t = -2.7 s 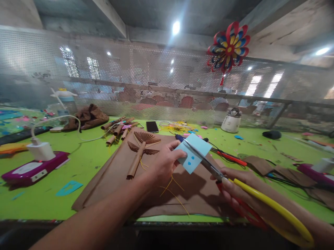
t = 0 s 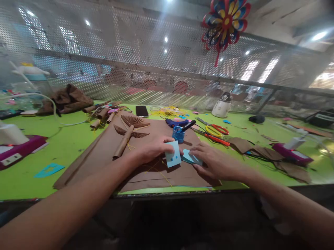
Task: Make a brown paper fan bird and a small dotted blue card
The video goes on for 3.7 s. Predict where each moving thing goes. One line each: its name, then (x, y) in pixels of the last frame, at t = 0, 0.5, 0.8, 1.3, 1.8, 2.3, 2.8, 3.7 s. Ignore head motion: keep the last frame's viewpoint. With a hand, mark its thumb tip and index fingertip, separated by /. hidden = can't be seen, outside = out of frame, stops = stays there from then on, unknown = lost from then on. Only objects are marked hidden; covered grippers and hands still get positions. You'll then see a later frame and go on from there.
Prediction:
small dotted blue card: (173, 154) (173, 146) (175, 149) (175, 148) (174, 145) (177, 146) (177, 138) (182, 153)
plain blue paper piece: (192, 158) (221, 170) (244, 180) (226, 182) (219, 184) (207, 186) stops
left hand: (175, 153)/(181, 153) (176, 146)/(177, 144) (177, 148)/(177, 145) (177, 148)/(178, 145) (175, 145)/(175, 143) (178, 145)/(178, 142) (178, 142)/(174, 138) (178, 147)/(176, 151)

